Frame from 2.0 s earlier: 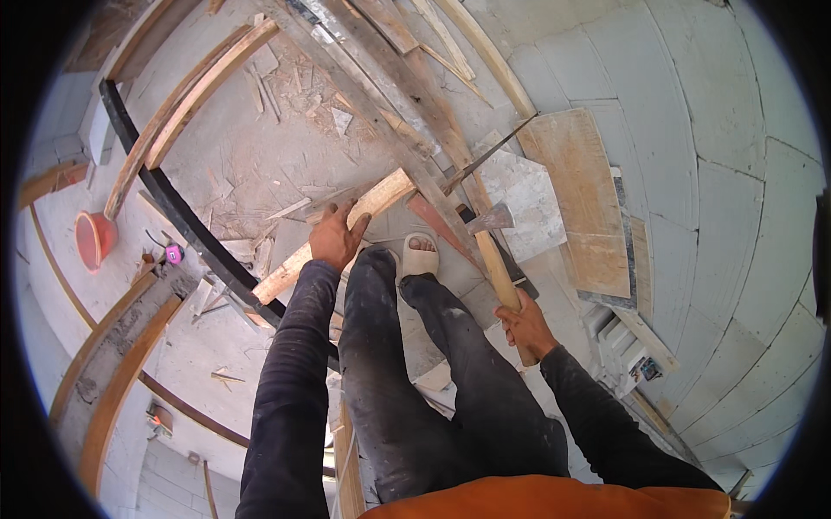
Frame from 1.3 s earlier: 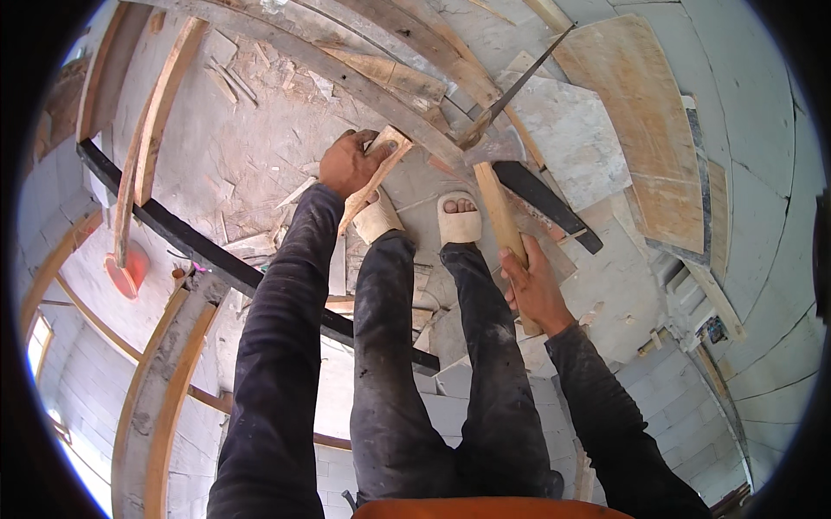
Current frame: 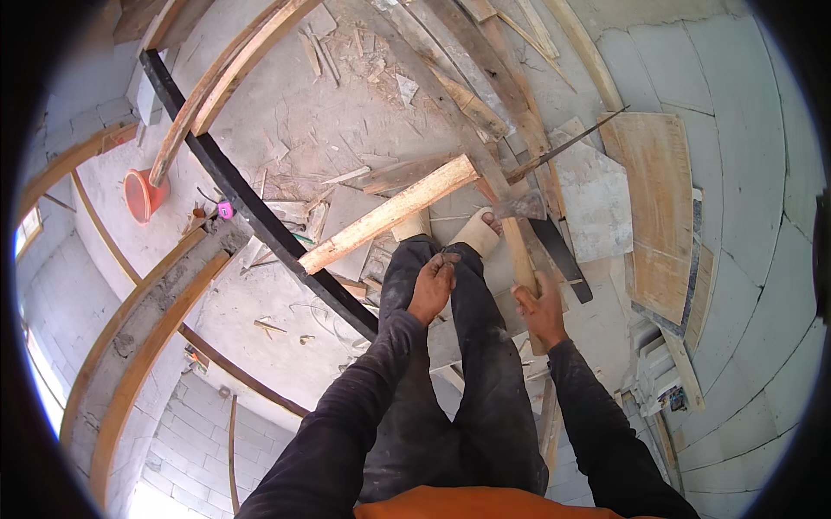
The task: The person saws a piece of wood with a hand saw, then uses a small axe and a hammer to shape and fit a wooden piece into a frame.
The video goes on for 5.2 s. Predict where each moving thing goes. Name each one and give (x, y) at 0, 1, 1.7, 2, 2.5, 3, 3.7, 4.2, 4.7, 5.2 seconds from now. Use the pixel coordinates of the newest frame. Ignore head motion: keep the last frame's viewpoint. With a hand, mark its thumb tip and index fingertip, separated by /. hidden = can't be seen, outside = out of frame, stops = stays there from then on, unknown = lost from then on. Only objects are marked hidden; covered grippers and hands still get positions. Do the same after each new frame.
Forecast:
small axe with wooden handle: (518, 253) (479, 231) (469, 217) (466, 214) (466, 214) (466, 214) (466, 214) (466, 214) (466, 214) (464, 207)
thin plywood strip: (328, 62) (322, 61) (326, 87) (407, 157) (456, 148) (482, 154) (488, 182) (497, 172) (469, 176) (441, 112)
left hand: (450, 262)/(459, 259) (337, 91)/(330, 92) (304, 142)/(301, 144) (344, 173)/(349, 165) (432, 152)/(423, 139) (463, 158)/(460, 141) (457, 159)/(455, 157) (450, 155)/(449, 138) (455, 169)/(456, 163) (411, 111)/(416, 111)
right hand: (514, 287)/(523, 277) (472, 245)/(481, 221) (483, 236)/(484, 233) (455, 187)/(461, 146) (491, 159)/(494, 151) (523, 159)/(528, 134) (505, 206)/(506, 200) (513, 194)/(508, 189) (486, 189)/(491, 170) (467, 225)/(482, 205)

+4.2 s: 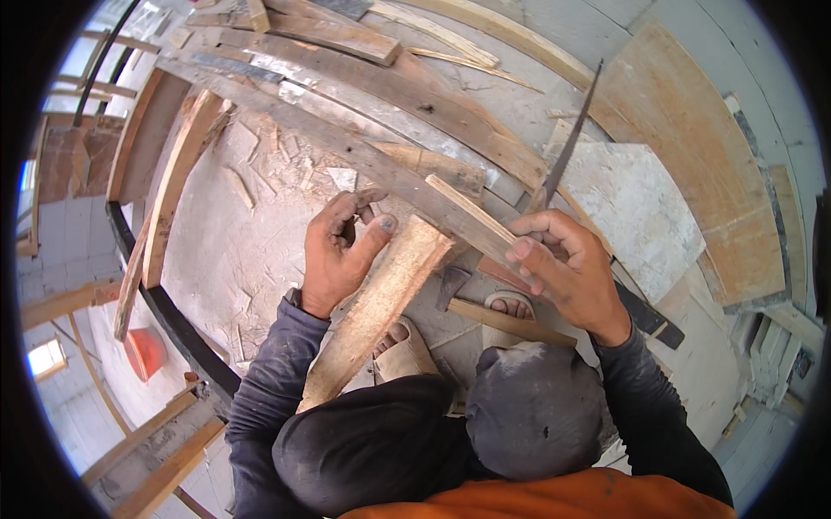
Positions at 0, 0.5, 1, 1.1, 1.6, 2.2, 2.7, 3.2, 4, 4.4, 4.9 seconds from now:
small axe with wooden handle: (493, 318) (493, 318) (478, 308) (478, 304) (505, 326) (483, 128) (440, 120) (517, 150) (551, 177) stops
thin plywood strip: (473, 210) (430, 236) (367, 169) (337, 137) (373, 154) (390, 155) (392, 155) (369, 168) (459, 241) (472, 244) (476, 249)
left hand: (397, 226)/(394, 205) (400, 240)/(405, 231) (326, 186)/(337, 186) (302, 167)/(314, 170) (337, 168)/(345, 175) (371, 184)/(382, 200) (377, 186)/(389, 202) (353, 185)/(369, 197) (390, 217)/(387, 224) (422, 237)/(430, 236) (425, 238)/(434, 239)
right hand: (522, 241)/(514, 241) (471, 254)/(467, 217) (491, 330)/(501, 296) (491, 324)/(500, 298) (518, 342)/(513, 331) (493, 165)/(487, 66) (461, 135)/(431, 55) (530, 175)/(537, 139) (490, 265)/(486, 247) (501, 261)/(498, 254) (506, 270)/(498, 258)

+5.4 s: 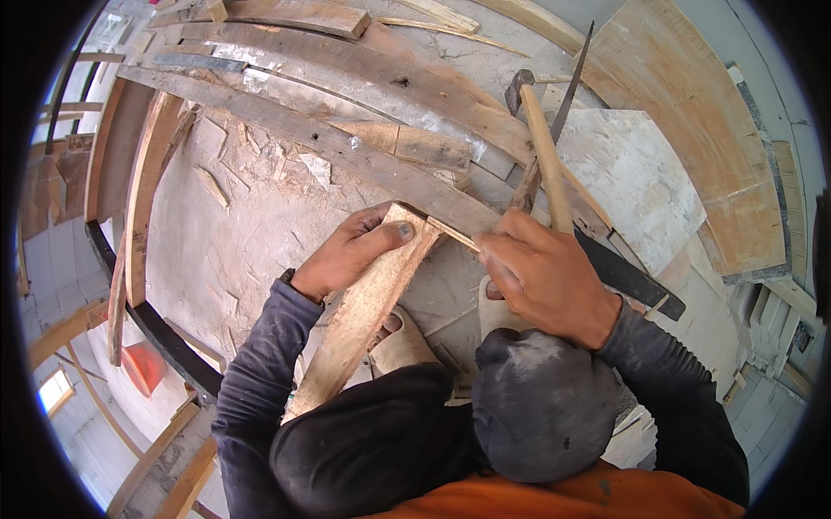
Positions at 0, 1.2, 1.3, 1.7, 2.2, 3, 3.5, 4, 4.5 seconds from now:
small axe with wooden handle: (543, 147) (543, 147) (543, 147) (543, 147) (543, 147) (557, 144) (602, 197) (606, 240) (600, 233)
left hand: (405, 229)/(420, 219) (416, 235)/(433, 222) (418, 237)/(433, 225) (417, 235)/(427, 224) (418, 222)/(425, 227) (419, 204)/(427, 218) (427, 204)/(419, 200) (430, 204)/(427, 197) (430, 208)/(420, 189)
right hand: (492, 265)/(484, 247) (508, 277)/(483, 236) (502, 273)/(478, 235) (490, 278)/(468, 232) (496, 262)/(491, 200) (551, 128)/(546, 145) (641, 269)/(632, 211) (607, 277)/(590, 232) (597, 276)/(585, 237)

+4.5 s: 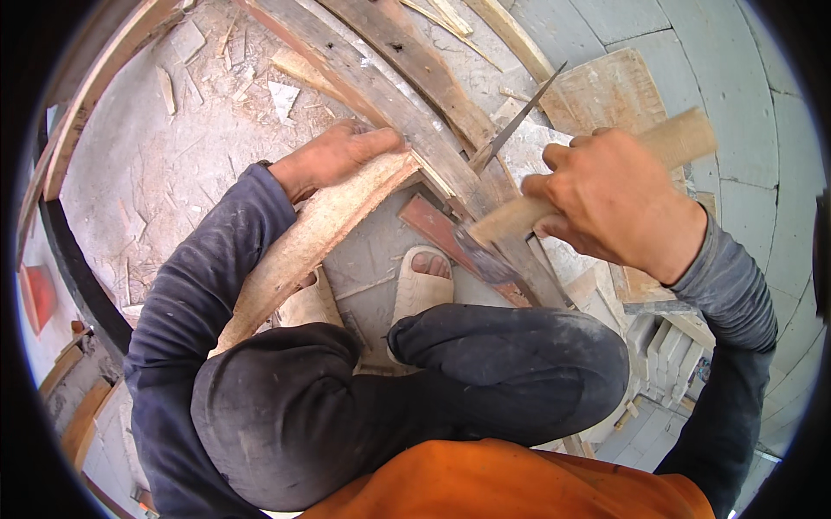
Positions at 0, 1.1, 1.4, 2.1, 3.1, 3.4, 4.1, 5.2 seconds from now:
small axe with wooden handle: (552, 199) (549, 193) (551, 192) (491, 165) (426, 52) (541, 172) (537, 179) (555, 198)
left hand: (402, 146)/(381, 141) (402, 143)/(383, 147) (401, 140)/(386, 148) (379, 94)/(392, 137) (375, 159)/(370, 165) (404, 136)/(396, 154) (407, 135)/(391, 147) (402, 128)/(389, 147)
right hand: (551, 226)/(546, 191) (544, 221)/(546, 184) (542, 217)/(548, 178) (520, 178)/(529, 206) (461, 69)/(467, 39) (575, 200)/(577, 155) (542, 202)/(533, 168) (543, 211)/(537, 177)

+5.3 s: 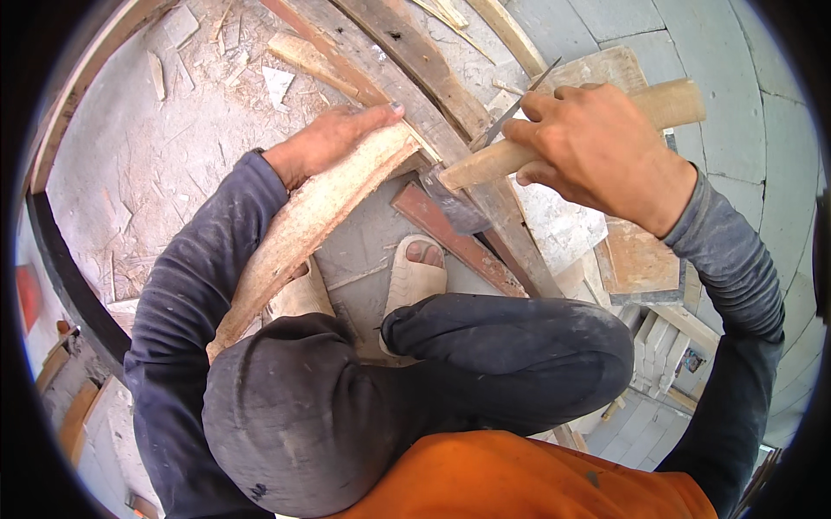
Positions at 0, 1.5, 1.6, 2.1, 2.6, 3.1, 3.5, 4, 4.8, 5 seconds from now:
small axe with wooden handle: (532, 147) (490, 196) (493, 196) (498, 154) (346, 13) (381, 67) (481, 18) (496, 138) (402, 74) (421, 74)
short pale wooden beam: (300, 227) (297, 228) (296, 227) (295, 227) (296, 236) (307, 243) (303, 231) (288, 239) (298, 240) (306, 239)
left hand: (401, 113)/(381, 134) (377, 149)/(381, 140) (377, 149)/(381, 140) (374, 152)/(382, 146) (380, 162)/(382, 177) (390, 168)/(393, 174) (389, 128)/(375, 125) (385, 128)/(374, 157) (372, 191)/(341, 202) (380, 190)/(349, 200)
right hand: (537, 183)/(532, 147) (507, 214)/(510, 215) (507, 214)/(510, 215) (516, 178)/(518, 179) (375, 11)/(389, 7) (397, 35)/(457, 26) (516, 55)/(521, 44) (513, 137)/(490, 156) (446, 43)/(445, 46) (460, 39)/(470, 52)

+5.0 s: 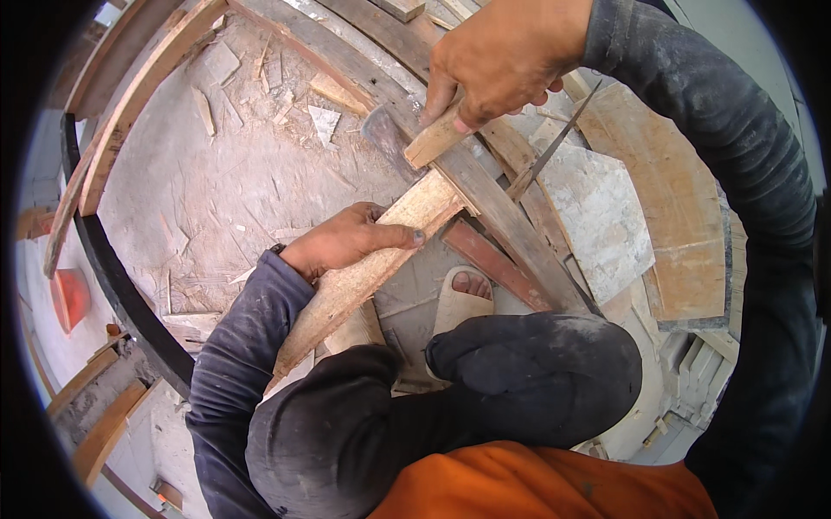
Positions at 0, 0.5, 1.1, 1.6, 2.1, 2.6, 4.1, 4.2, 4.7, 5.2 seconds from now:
small axe with wooden handle: (441, 134) (489, 31) (411, 75) (529, 152) (551, 218) (544, 219) (499, 78) (521, 87) (551, 100) (565, 133)
short pale wooden beam: (353, 275) (295, 322) (295, 322) (307, 302) (338, 270) (351, 263) (406, 234) stops
metal nails: hidden hidden hidden hidden hidden hidden (454, 109) (465, 100) (499, 112) (483, 122)
left hand: (418, 236)/(393, 239) (236, 201)/(260, 202) (246, 342)/(217, 313) (384, 274)/(358, 231) (368, 288)/(342, 242) (367, 272)/(345, 243) (446, 72)/(451, 55) (444, 63)/(446, 48) (483, 81)/(481, 84) (497, 108)/(482, 123)
right hand: (475, 94)/(489, 104) (510, 72)/(504, 49) (431, 101)/(426, 44) (549, 174)/(539, 147) (561, 232)/(534, 214) (558, 241)/(543, 207) (480, 138)/(484, 103) (494, 135)/(491, 101) (527, 129)/(511, 101) (559, 141)/(542, 132)

